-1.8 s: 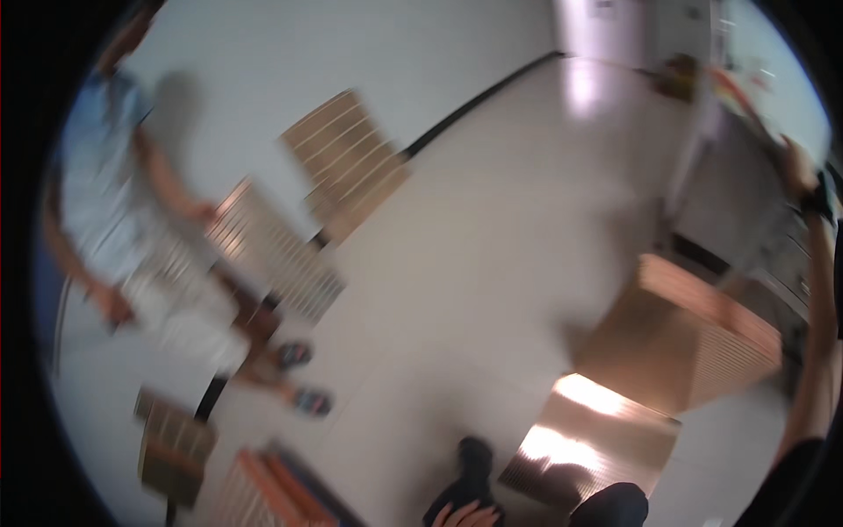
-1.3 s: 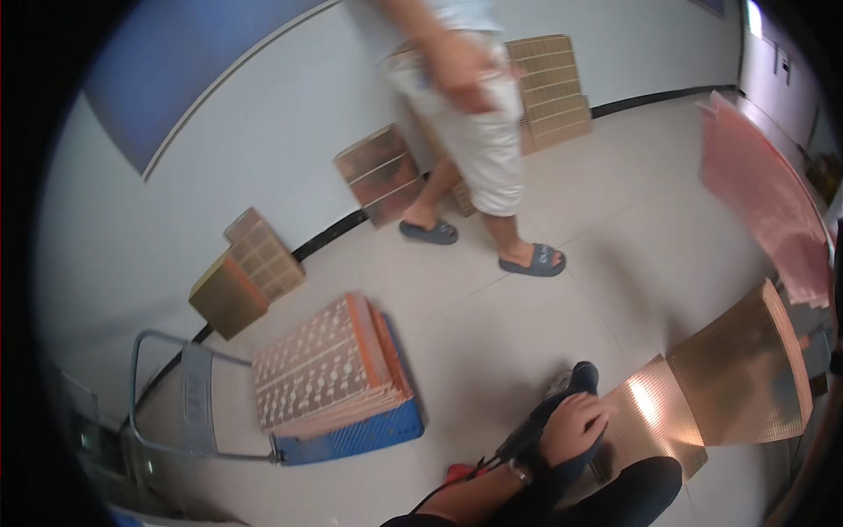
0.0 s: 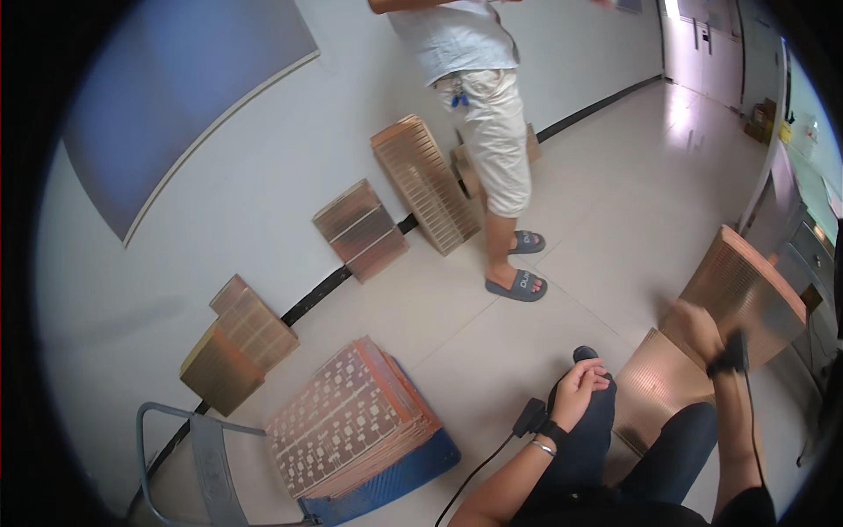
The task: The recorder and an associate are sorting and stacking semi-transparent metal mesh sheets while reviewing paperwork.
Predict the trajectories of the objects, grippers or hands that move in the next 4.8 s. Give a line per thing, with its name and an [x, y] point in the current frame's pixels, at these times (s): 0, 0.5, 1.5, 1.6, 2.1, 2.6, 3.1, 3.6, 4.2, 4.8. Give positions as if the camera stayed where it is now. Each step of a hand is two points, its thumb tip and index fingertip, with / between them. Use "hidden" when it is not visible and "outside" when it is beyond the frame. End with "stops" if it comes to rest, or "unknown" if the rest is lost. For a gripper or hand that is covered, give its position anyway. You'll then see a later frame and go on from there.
bundle of striped copper mesh sheets: [360, 229] [360, 229] [360, 229] [360, 229] [360, 229] [360, 229] [360, 229] [373, 229] [377, 235] [389, 317]
left hand: [597, 371]/[606, 362] [618, 393]/[627, 389] [370, 414]/[357, 406] [368, 415]/[356, 407] [368, 417]/[356, 408] [364, 416]/[353, 411] [360, 409]/[353, 410] [377, 395]/[369, 390] [364, 344]/[355, 342] [383, 305]/[384, 311]
right hand: [690, 320]/[682, 301] [724, 433]/[725, 424] [665, 308]/[658, 298] [607, 296]/[600, 289] [456, 261]/[454, 256] [389, 241]/[385, 235] [392, 218]/[396, 210] [377, 193]/[392, 185] [388, 212]/[391, 211] [410, 304]/[401, 296]

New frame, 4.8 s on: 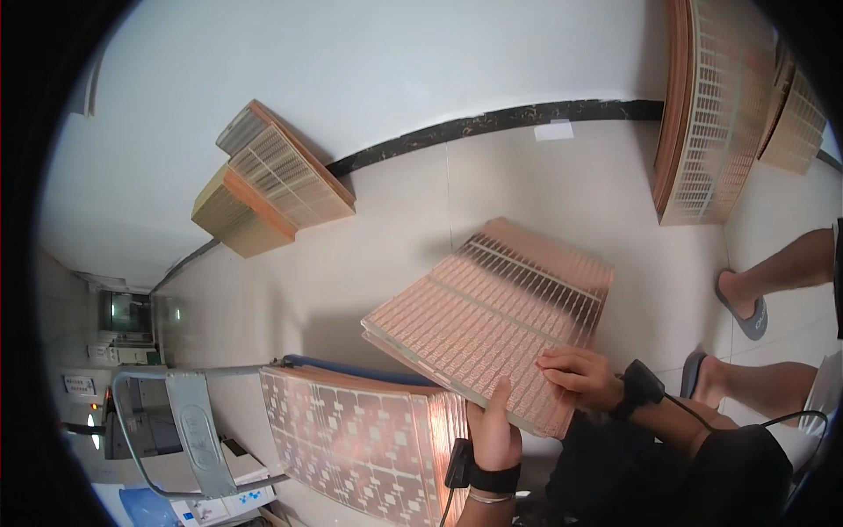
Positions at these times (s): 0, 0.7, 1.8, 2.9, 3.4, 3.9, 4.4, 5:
bundle of striped copper mesh sheets: [498, 319] [482, 368] [374, 484] [354, 492] [323, 499] [311, 504] [310, 508] [318, 487]
left hand: [501, 381]/[495, 362] [477, 436]/[467, 415] outside outside outside outside unknown
right hand: [554, 381]/[549, 369] [593, 322]/[579, 324] [407, 435]/[421, 435] [368, 431]/[353, 412] [304, 476]/[292, 460] [280, 492]/[266, 479] [281, 490]/[267, 476] [282, 476]/[270, 462]

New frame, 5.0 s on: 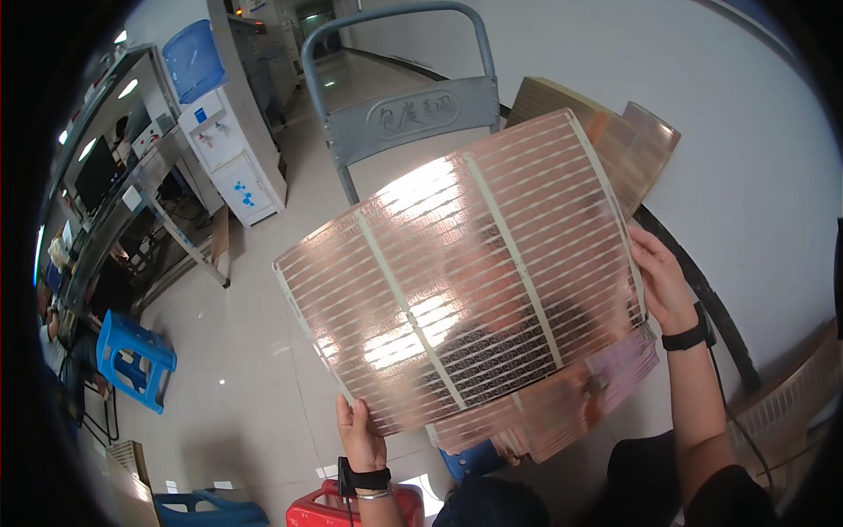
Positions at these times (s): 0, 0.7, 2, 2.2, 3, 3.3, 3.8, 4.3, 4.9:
bundle of striped copper mesh sheets: [464, 279] [489, 303] [502, 342] [533, 360] [533, 360] [533, 360] hidden hidden hidden
left hand: [359, 401]/[354, 383] [397, 404]/[387, 384] [500, 487]/[500, 481] [452, 522]/[448, 516] [535, 524]/[531, 501] outside outside outside outside
right hand: [637, 246]/[627, 231] [630, 268]/[627, 251] [627, 352]/[630, 329] [664, 509]/[668, 489] unknown

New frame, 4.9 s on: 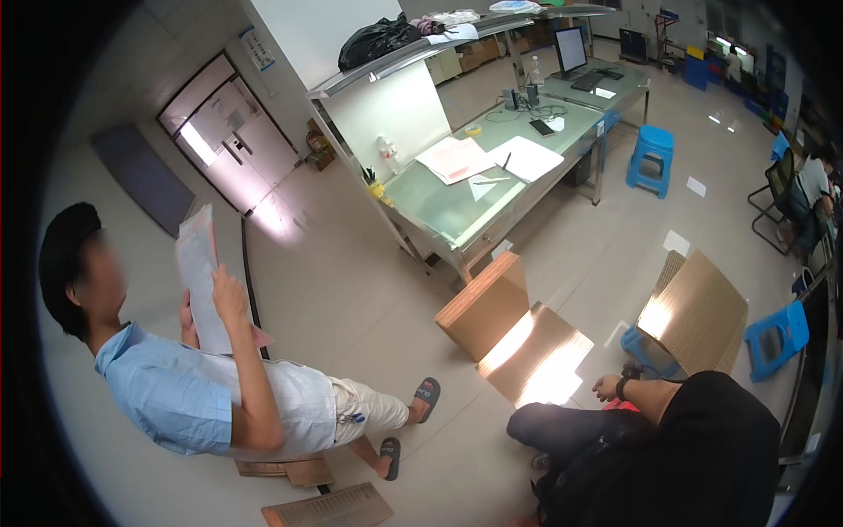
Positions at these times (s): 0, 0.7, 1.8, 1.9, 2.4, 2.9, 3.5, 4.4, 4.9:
stack of pink paperwork in plastic sleeves: [202, 270] [202, 270] [202, 270] [202, 270] [202, 270] [202, 270] [417, 216] [459, 210] [460, 209]
left hand: [496, 510]/[505, 505] [489, 455]/[491, 454] [476, 225]/[462, 223] [476, 226]/[461, 223] [478, 227]/[463, 224] [448, 233]/[437, 236] [402, 231]/[394, 244] [501, 192]/[507, 194] [459, 226]/[453, 235]
right hand: [596, 391]/[593, 391] [611, 318]/[606, 318] [594, 185]/[591, 190] [570, 169]/[566, 172] [515, 166]/[507, 165] [502, 149]/[495, 147] [527, 143]/[520, 142] [469, 190]/[463, 188] [470, 185]/[470, 184]

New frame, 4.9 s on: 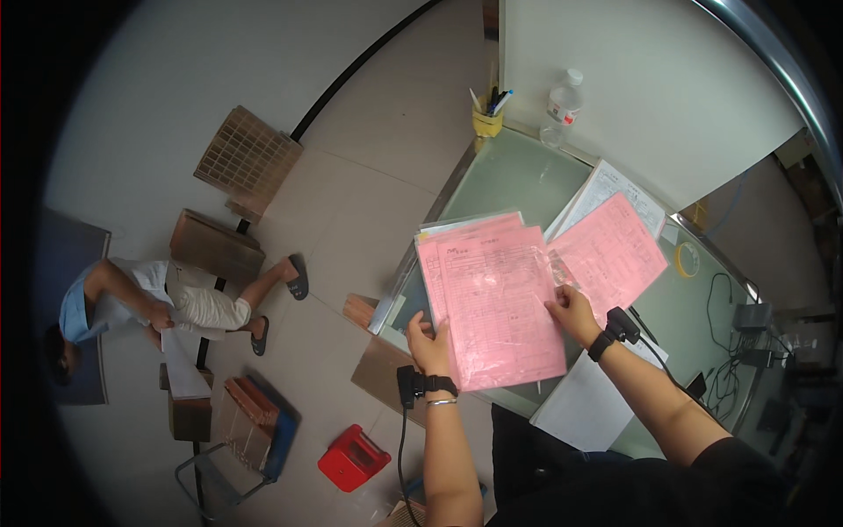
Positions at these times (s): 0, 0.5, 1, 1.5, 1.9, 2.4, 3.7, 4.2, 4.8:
stack of pink paperwork in plastic sleeves: [491, 303] [499, 302] [510, 299] [513, 291] [512, 292] [499, 319] [494, 299] stops
single pink form in a plastic sleeve: hidden [440, 297] [440, 311] [359, 348] [345, 416] [345, 526] outside outside outside
left hand: [442, 322]/[425, 316] [442, 323]/[435, 332] [419, 328]/[420, 330] [345, 388]/[349, 382] [340, 459]/[339, 450] outside outside outside [284, 524]/[283, 523]
right hand: [549, 304]/[556, 298] [568, 296]/[572, 299] [579, 285]/[577, 285] [593, 273]/[597, 256] [579, 304]/[582, 280] [533, 350]/[525, 334] [458, 326]/[435, 312] [455, 338]/[433, 320] [456, 335]/[433, 318]

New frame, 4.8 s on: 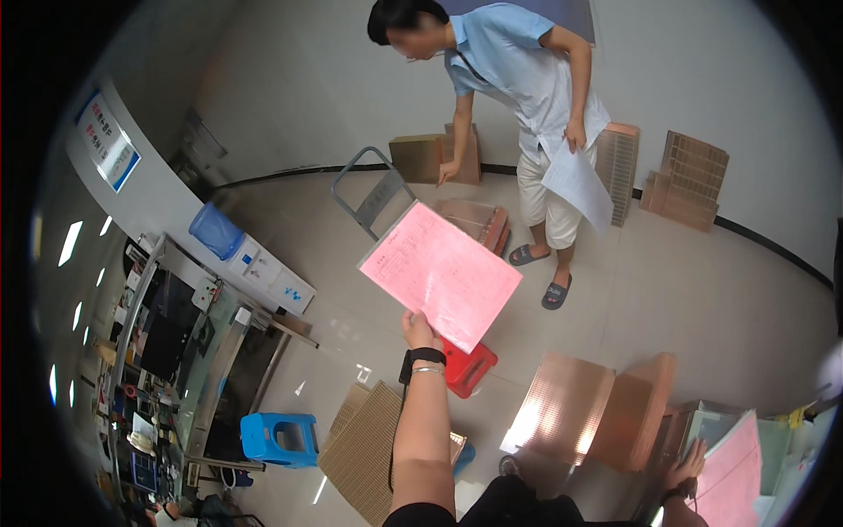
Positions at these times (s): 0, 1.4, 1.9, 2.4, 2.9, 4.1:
single pink form in a plastic sleeve: [441, 275] [483, 59] stops
left hand: [418, 309]/[415, 306] [497, 430]/[501, 427] [498, 502]/[500, 500] [505, 506]/[509, 503] [509, 510]/[511, 503] [516, 495]/[518, 491]
right hand: [683, 460]/[700, 439] [680, 464]/[699, 444] [680, 464]/[699, 443] [682, 464]/[700, 443] [682, 465]/[701, 442] [645, 405]/[658, 391]

